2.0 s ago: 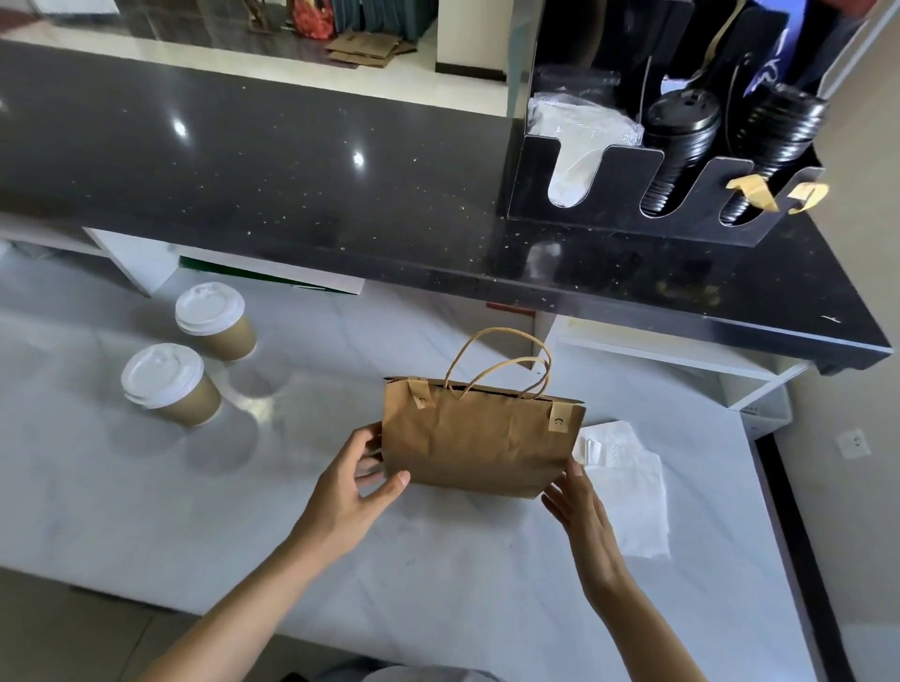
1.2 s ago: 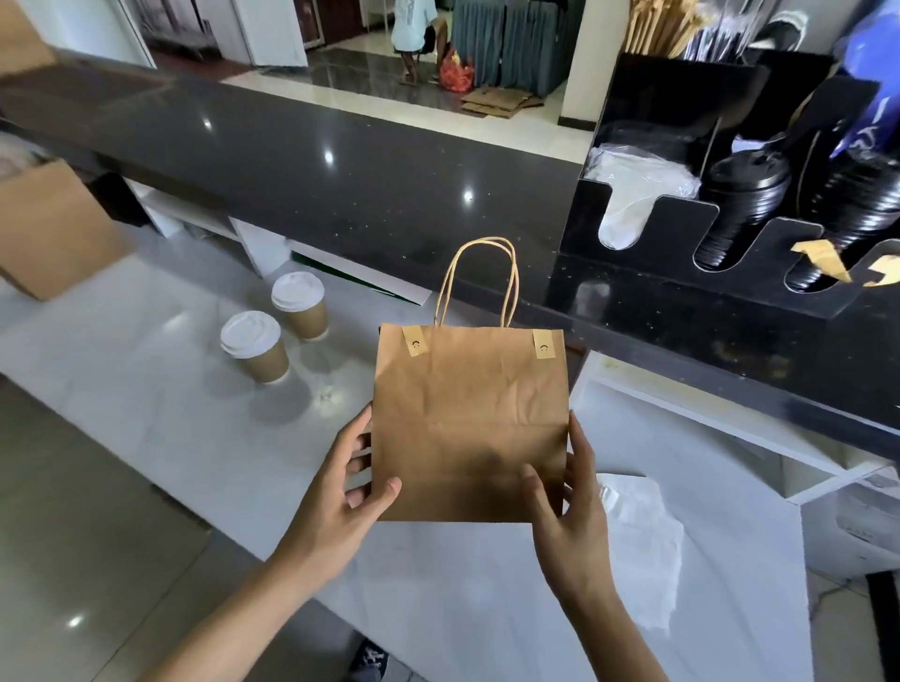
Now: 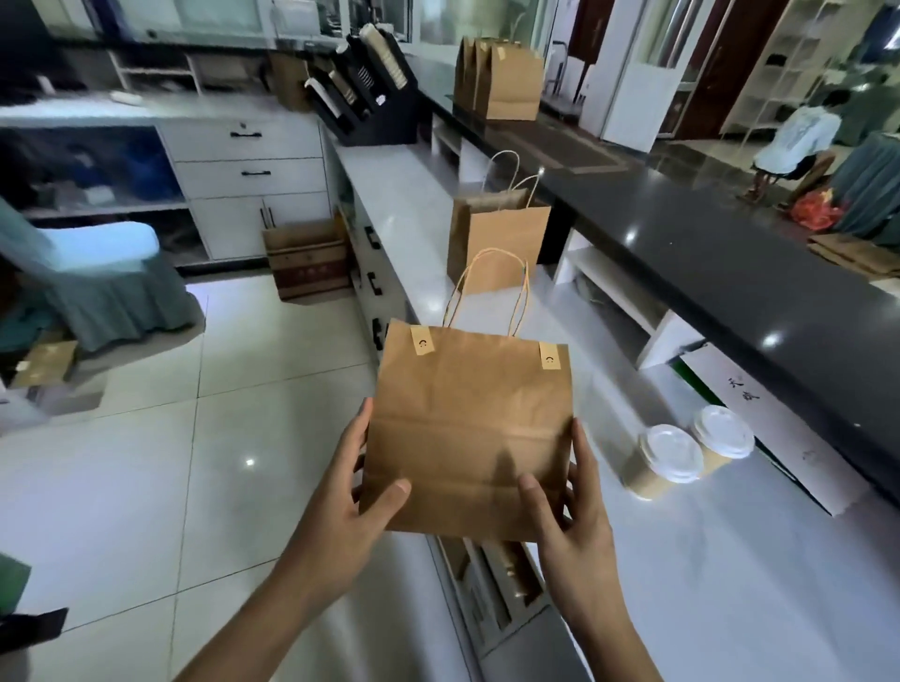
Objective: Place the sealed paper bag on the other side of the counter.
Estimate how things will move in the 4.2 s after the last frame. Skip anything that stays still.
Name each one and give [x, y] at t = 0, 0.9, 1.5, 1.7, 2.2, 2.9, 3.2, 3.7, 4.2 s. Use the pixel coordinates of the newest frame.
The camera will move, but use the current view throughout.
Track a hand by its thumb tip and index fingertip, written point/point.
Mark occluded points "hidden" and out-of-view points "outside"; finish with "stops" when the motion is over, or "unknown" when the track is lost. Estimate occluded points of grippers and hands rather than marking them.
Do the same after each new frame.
sealed brown paper bag: [468, 430] [306, 286] [304, 227] [302, 207] [285, 163] [328, 123] [359, 101] [422, 74] [471, 59]
left hand: [404, 476]/[366, 397] [272, 314]/[235, 260] [281, 245]/[255, 203] [279, 222]/[257, 183] [260, 179]/[246, 147] [310, 130]/[301, 101] [338, 112]/[332, 83] [401, 85]/[397, 59] [446, 82]/[449, 54]
right hand: [525, 476]/[580, 415] [343, 289]/[372, 250] [336, 226]/[356, 198] [329, 205]/[350, 181] [307, 162]/[326, 145] [349, 120]/[364, 110] [376, 104]/[391, 92] [440, 82]/[459, 72] [494, 61]/[514, 58]

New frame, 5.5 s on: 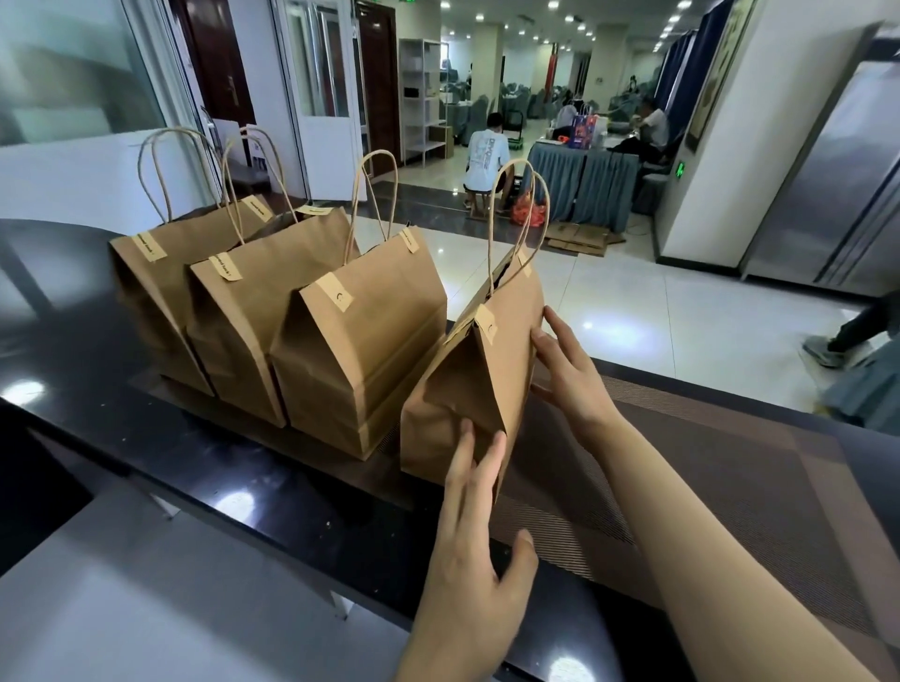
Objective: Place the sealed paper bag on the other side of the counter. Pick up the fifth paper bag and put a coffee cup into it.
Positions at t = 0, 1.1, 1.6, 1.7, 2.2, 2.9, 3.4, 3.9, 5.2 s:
left hand: [521, 527]/[507, 430] [515, 539]/[500, 447] [481, 646]/[475, 533] [472, 673]/[469, 555] outside unknown
right hand: [534, 328]/[543, 305] [551, 388]/[561, 351] [589, 542]/[596, 458] [599, 593]/[605, 492] outside unknown

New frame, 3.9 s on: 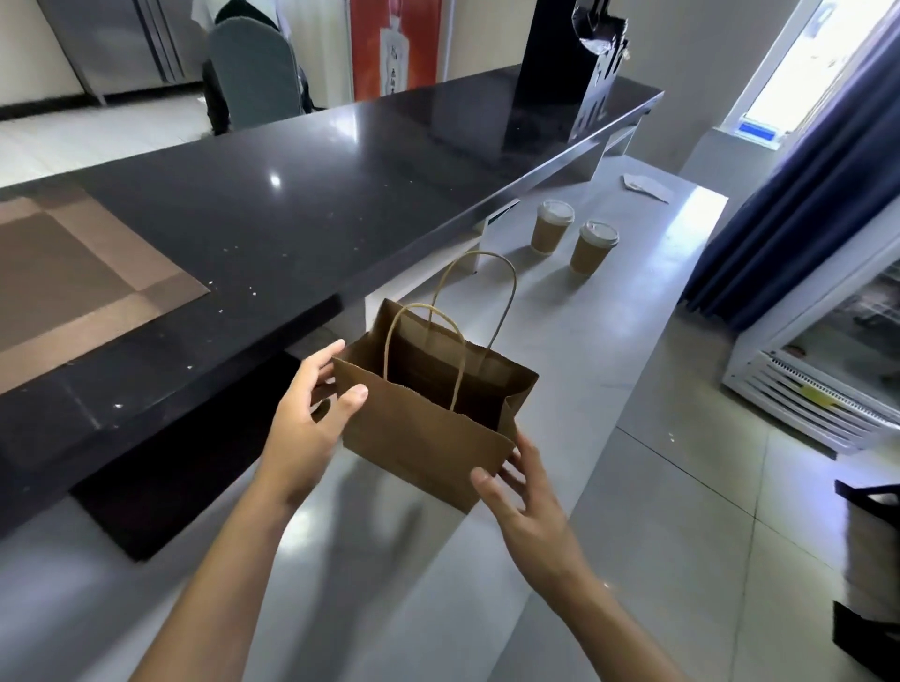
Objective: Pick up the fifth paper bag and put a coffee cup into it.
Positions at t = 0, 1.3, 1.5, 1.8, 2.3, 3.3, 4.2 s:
open brown paper bag: [429, 408] [712, 397] [797, 396] [857, 384] [792, 308] [639, 239] [656, 223]
left hand: [363, 387]/[346, 342] [704, 438]/[629, 356] [810, 440]/[716, 355] [861, 427]/[781, 346] [807, 333]/[734, 280] [657, 268]/[600, 252] [645, 222]/[622, 207]
right hand: [477, 471]/[509, 415] [764, 436]/[784, 403] [843, 430]/[866, 399] [881, 414]/outside [817, 323]/[814, 302] [651, 246]/[655, 225] [666, 196]/[639, 199]

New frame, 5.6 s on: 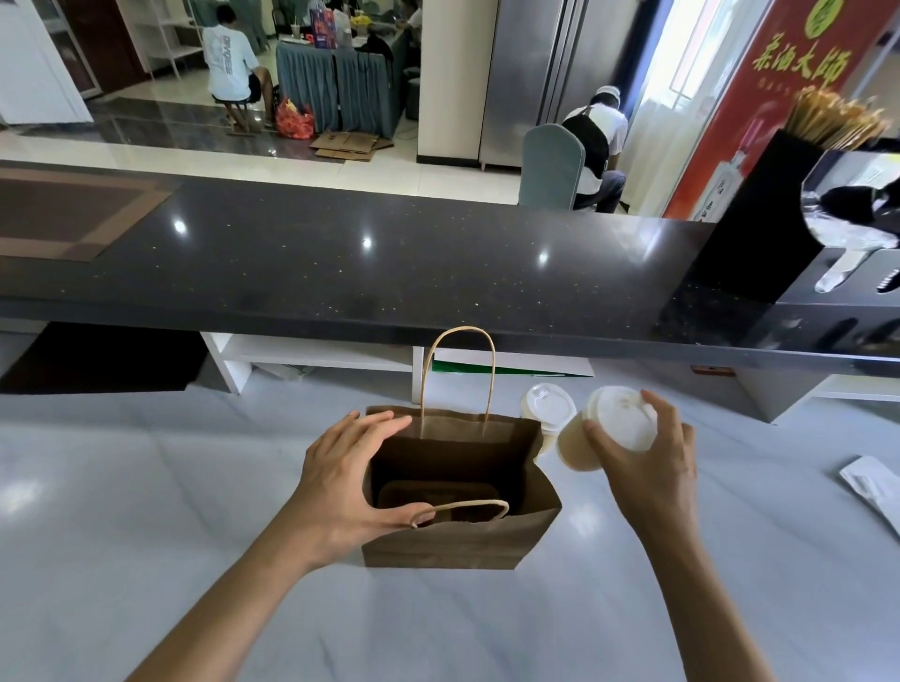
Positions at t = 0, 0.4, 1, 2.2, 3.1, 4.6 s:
paper coffee cup with white lid: [607, 427] [550, 371] [444, 445] [401, 483] [458, 467] [398, 490]
left hand: [434, 508]/[409, 416] [434, 510]/[407, 408] [433, 516]/[404, 405] [432, 523]/[401, 401] [429, 536]/[398, 409] [428, 532]/[401, 407]
right hand: [586, 426]/[644, 394] [553, 380]/[592, 325] [430, 482]/[428, 403] [402, 503]/[372, 442] [451, 491]/[446, 424] [400, 520]/[379, 448]

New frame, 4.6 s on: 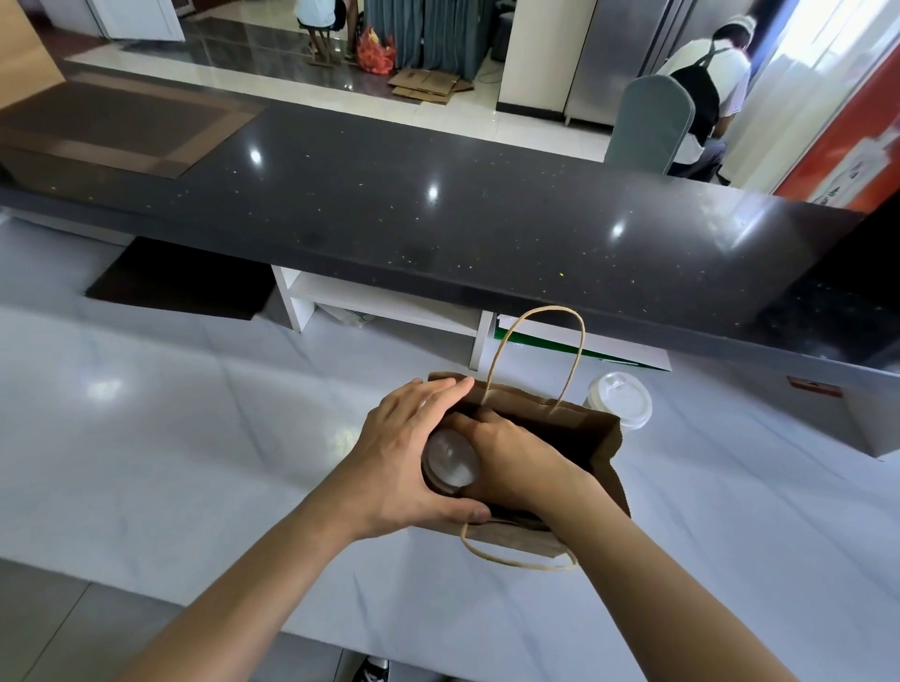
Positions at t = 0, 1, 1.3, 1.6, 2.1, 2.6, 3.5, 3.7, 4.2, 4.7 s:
open brown paper bag: [523, 471] [525, 470] [522, 467] [524, 467] [522, 468] [522, 470] [508, 479] stops
paper coffee cup with white lid: [616, 402] [616, 402] [613, 395] [611, 397] [631, 382] [670, 351] [558, 466] [542, 472] [535, 478] [530, 488]
left hand: [486, 516]/[472, 378] [488, 518]/[471, 384] [487, 518]/[468, 384] [487, 515]/[470, 383] [488, 518]/[472, 386] [487, 520]/[472, 387] [483, 526]/[472, 391] [483, 528]/[470, 391] [482, 534]/[471, 390] [479, 538]/[470, 394]
right hand: [451, 491]/[437, 413] [615, 398]/[626, 374] [600, 418]/[632, 367] [600, 425]/[635, 371] [601, 396]/[669, 353] [682, 360]/[736, 318] [551, 511]/[537, 411] [537, 511]/[514, 417] [535, 503]/[522, 428] [544, 493]/[529, 443]

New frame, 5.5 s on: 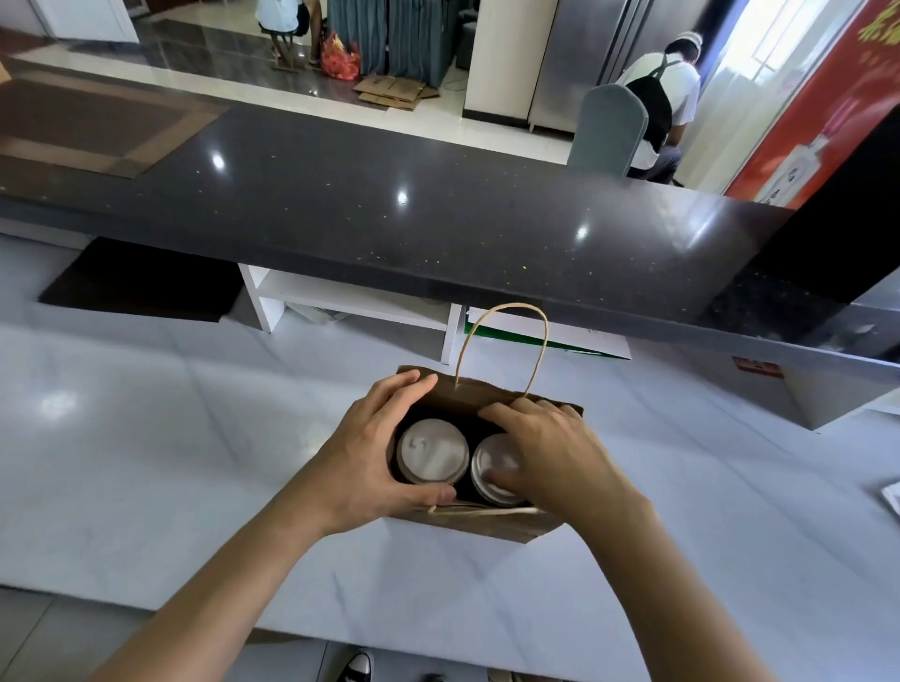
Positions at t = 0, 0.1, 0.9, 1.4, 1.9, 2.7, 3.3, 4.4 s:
open brown paper bag: [478, 458] [481, 458] [492, 460] [578, 493] [794, 626] outside outside outside
paper coffee cup with white lid: [432, 453] [432, 453] [446, 450] [529, 471] [710, 567] outside outside outside
paper coffee cup with white lid: [498, 468] [506, 465] [519, 472] [606, 514] [827, 659] outside outside outside
left hand: [457, 495]/[437, 376] [459, 491]/[440, 377] [460, 495]/[443, 375] [548, 520]/[542, 383] [758, 649]/[757, 479] outside outside outside
right hand: [490, 459]/[484, 408] [508, 444]/[503, 414] [581, 488]/[578, 423] [685, 561]/[693, 486] outside outside outside outside

